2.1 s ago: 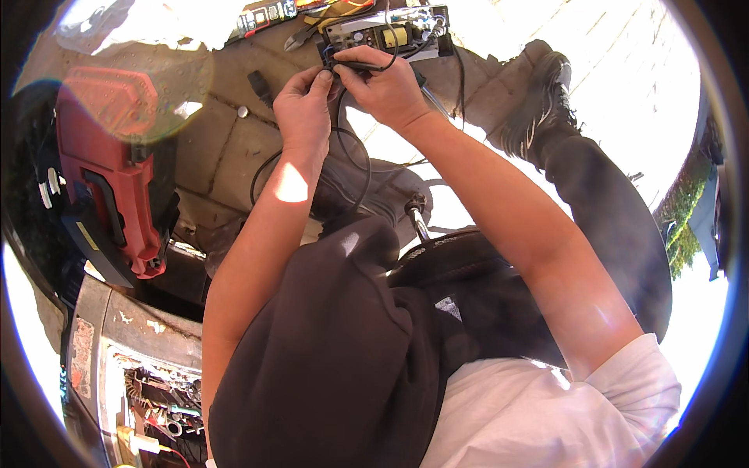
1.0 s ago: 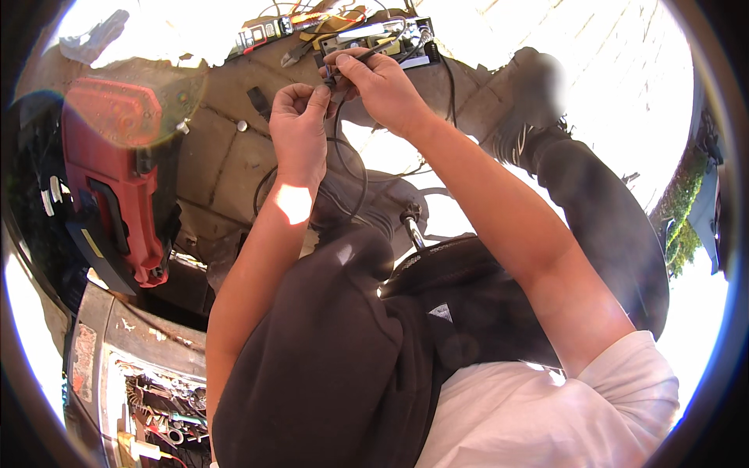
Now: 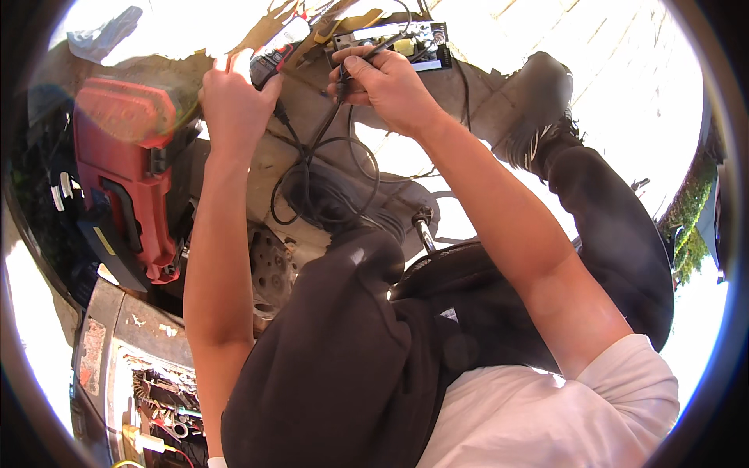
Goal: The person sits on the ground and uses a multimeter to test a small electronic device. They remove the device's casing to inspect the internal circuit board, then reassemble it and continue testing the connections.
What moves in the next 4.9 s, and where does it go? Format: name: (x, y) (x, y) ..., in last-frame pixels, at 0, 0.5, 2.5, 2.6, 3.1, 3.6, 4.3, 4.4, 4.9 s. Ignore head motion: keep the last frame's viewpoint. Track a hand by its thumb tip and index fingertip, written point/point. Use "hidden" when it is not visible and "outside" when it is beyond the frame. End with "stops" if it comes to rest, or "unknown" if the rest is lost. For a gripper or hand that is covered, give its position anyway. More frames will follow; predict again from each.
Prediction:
red and black pen multimeter: (276, 55) (323, 58) (319, 66) (322, 70) stops
black cable with socket plug: (325, 158) (348, 158) (341, 165) stops
black test probe with lead: (382, 47) (373, 30) (365, 28) (352, 27) (356, 29) stops
left hand: (276, 75)/(251, 52) (339, 87)/(304, 63) (320, 77)/(314, 83) (326, 79)/(316, 87) (309, 114)/(298, 109) (318, 159)/(305, 136) (329, 156)/(313, 120) stops
right hand: (346, 60)/(332, 62) (344, 53)/(336, 64) (341, 46)/(324, 65) stops

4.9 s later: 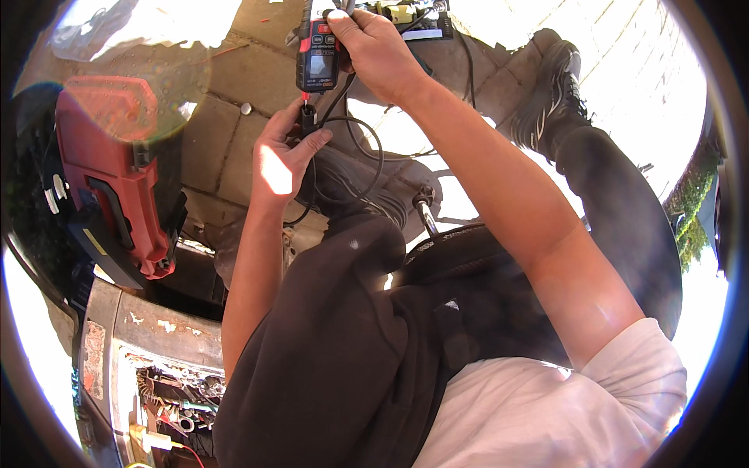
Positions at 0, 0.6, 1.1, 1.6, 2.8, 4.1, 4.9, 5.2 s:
red and black pen multimeter: (320, 48) (319, 47) (318, 47) (282, 28) (219, 113) (74, 166) hidden hidden
black cable with socket plug: (337, 143) (338, 143) (338, 143) (323, 130) (312, 170) (351, 110) outside outside
black mains power cord: (470, 70) (470, 70) (470, 70) (470, 70) (470, 70) (481, 136) hidden (627, 430)
black test probe with lead: (350, 6) (349, 6) (349, 6) outside hidden hidden hidden hidden
left hand: (328, 134)/(311, 98) (328, 133)/(312, 100) (328, 132)/(311, 98) (269, 91)/(235, 72) (223, 144)/(223, 116) (301, 112)/(304, 111) unknown
right hand: (328, 17)/(316, 34) (328, 18)/(318, 35) (327, 18)/(319, 35) (342, 11)/(321, 22) (434, 68)/(441, 45) (452, 42)/outside unknown

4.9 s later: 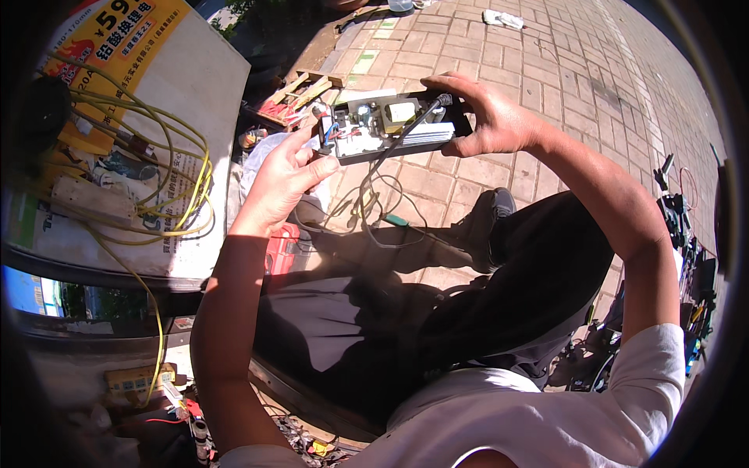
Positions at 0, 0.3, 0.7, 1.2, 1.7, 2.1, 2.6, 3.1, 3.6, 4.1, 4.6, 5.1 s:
green charger circuit board: (389, 124) (393, 148) (383, 151) (374, 133) (393, 139) (401, 128) (402, 124) (401, 143) (406, 124) (401, 129) (405, 134) (402, 152)
black plastic charger casing: (404, 145) (405, 166) (391, 169) (381, 151) (400, 157) (409, 147) (410, 144) (410, 162) (412, 145) (409, 148) (418, 149) (403, 174)
small black cooling fan: (324, 132) (345, 162) (329, 185) (322, 185) (335, 178) (344, 174) (341, 170) (354, 214) (343, 169) (346, 181) hidden hidden
black cable with socket plug: (339, 213) (333, 210) (334, 215) (335, 208) (335, 202) (335, 197) (334, 197) (325, 209) hidden hidden hidden hidden
black mains power cord: (377, 170) (416, 189) (417, 192) (408, 181) (432, 184) (437, 178) (435, 176) (435, 183) (435, 176) (431, 175) (433, 180) (428, 201)
left hand: (336, 158)/(327, 130) (331, 177)/(324, 145) (317, 158)/(336, 146) (313, 145)/(331, 126) (345, 147)/(345, 154) (327, 136)/(350, 150) (320, 143)/(337, 157) (335, 198)/(339, 206) (358, 183)/(340, 146) (360, 169)/(356, 151) (357, 161)/(357, 152) (352, 166)/(350, 158)
right hand: (451, 149)/(424, 83) (460, 166)/(429, 106) (459, 171)/(423, 100) (448, 144)/(441, 63) (448, 82)/(439, 98) (459, 77)/(448, 91) (460, 74)/(450, 88) (444, 83)/(435, 98) (462, 78)/(449, 96) (455, 80)/(445, 97) (432, 126)/(430, 119) (424, 165)/(419, 132)

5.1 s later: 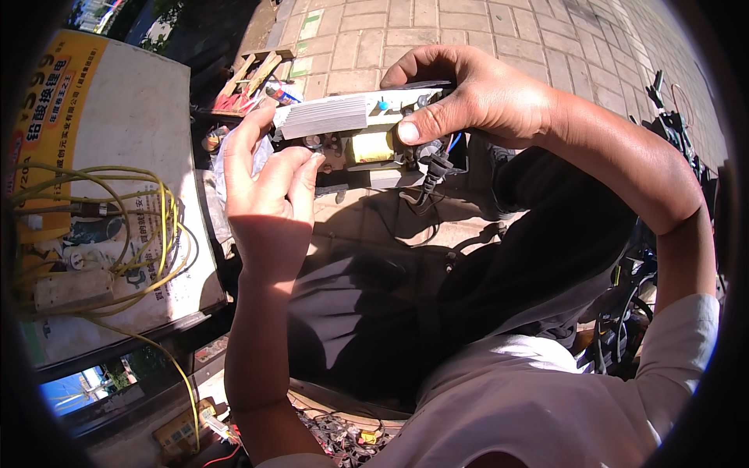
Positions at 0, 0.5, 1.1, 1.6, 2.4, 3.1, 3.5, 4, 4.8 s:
green charger circuit board: (365, 138) (372, 149) (373, 135) (377, 147) (371, 127) (363, 105) (345, 95) (379, 33) (389, 10)
black plastic charger casing: (372, 178) (361, 191) (359, 174) (363, 184) (362, 165) (355, 130) (372, 120) (405, 70) (393, 52)
small black cooling fan: hidden hidden (284, 154) (296, 152) (315, 147) (303, 142) (280, 125) hidden hidden
black mains power cord: (419, 201) (421, 235) (421, 221) (425, 224) (428, 208) (454, 197) (452, 170) (437, 146) (469, 166)
left hand: (310, 160)/(304, 152) (330, 166)/(328, 157) (309, 167)/(275, 136) (336, 163)/(333, 149) (330, 161)/(294, 136) (284, 140)/(279, 132) (316, 117)/(283, 92) (291, 66)/(256, 50) (340, 106)/(325, 100)
right hand: (402, 143)/(385, 93) (387, 184)/(406, 143) (397, 162)/(414, 123) (395, 180)/(417, 134) (396, 158)/(409, 112) (380, 148)/(402, 114) (365, 129)/(385, 94) (392, 76)/(404, 51) (405, 50)/(413, 28)

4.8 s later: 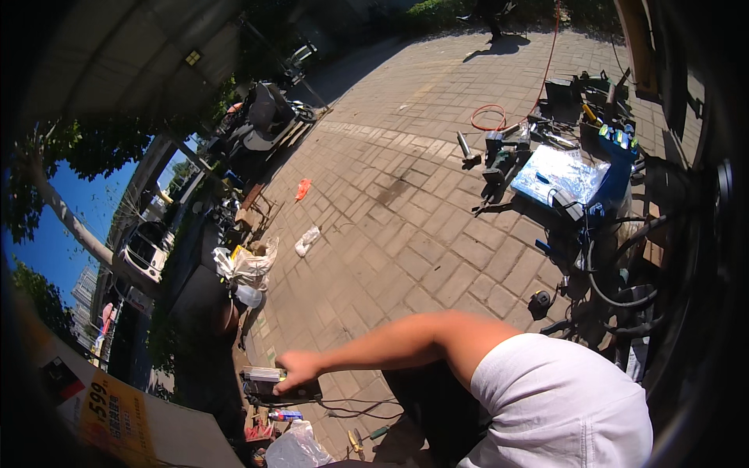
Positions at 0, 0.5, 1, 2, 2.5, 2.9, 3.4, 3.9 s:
green charger circuit board: (267, 379) (298, 412) (306, 431) (303, 428) (300, 427) (300, 433) (295, 424) (289, 411)
black plastic charger casing: (281, 393) (304, 430) (322, 451) (332, 434) (323, 435) (319, 441) (316, 428) (326, 395)
black cable with socket plug: hidden hidden (282, 462) (276, 460) (275, 462) (273, 467) (291, 456) (293, 443)
black mains power cord: (353, 408) (341, 430) (347, 435) (345, 434) (333, 436) (343, 434) (342, 431) (344, 427)
left hand: (297, 416)/(292, 415) (291, 463)/(294, 460) (286, 457)/(272, 442) (287, 452)/(276, 445) (294, 457)/(274, 451) (290, 459)/(273, 460) (280, 446)/(270, 448) (261, 425)/(263, 428)
right hand: (279, 394)/(285, 373) (301, 417)/(307, 398) (302, 432)/(316, 418) (295, 421)/(312, 410) (274, 412)/(298, 405) (276, 414)/(299, 413) (271, 409)/(293, 406) (286, 394)/(292, 387)

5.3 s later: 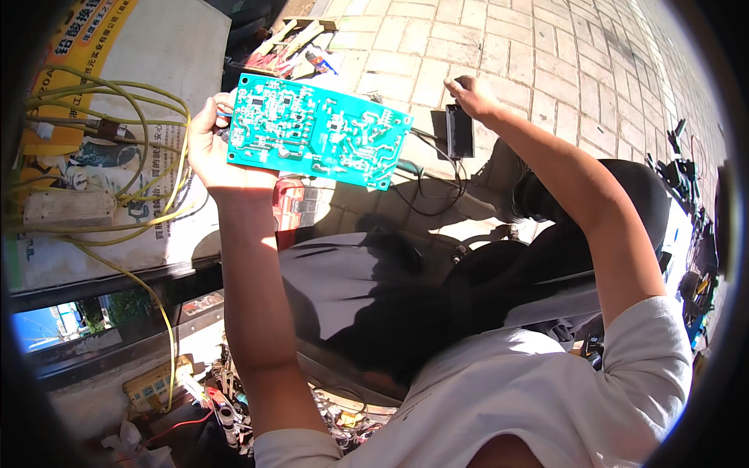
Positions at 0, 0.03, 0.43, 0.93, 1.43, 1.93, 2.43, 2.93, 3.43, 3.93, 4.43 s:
green charger circuit board: (316, 131) (319, 127) (354, 58) (470, 79) (468, 87) (459, 85) (423, 68) (478, 25) outside (507, 22) (482, 38)
black cable with socket plug: hidden hidden hidden hidden hidden hidden hidden hidden (534, 147) (517, 155) (512, 159)
black mains power cord: (435, 175) (438, 174) (459, 162) (524, 154) (527, 148) (518, 147) (503, 141) (537, 152) (554, 146) (549, 153) (536, 149)
left hand: (206, 105)/(215, 120) (206, 103)/(216, 116) (214, 55)/(223, 69) (423, 116)/(427, 81) (420, 112)/(425, 82) (406, 120)/(409, 91) (414, 88)/(419, 72) (519, 77)/(510, 54) (568, 79)/(547, 55) (549, 72)/(521, 46) (539, 78)/(507, 53)
right hand: (444, 83)/(449, 89) (430, 71)/(434, 79) (431, 64)/(400, 16) (486, 22)/(458, 10) (487, 28)/(465, 30) outside/(459, 0) (466, 9)/(404, 11) outside outside outside (479, 34)/outside

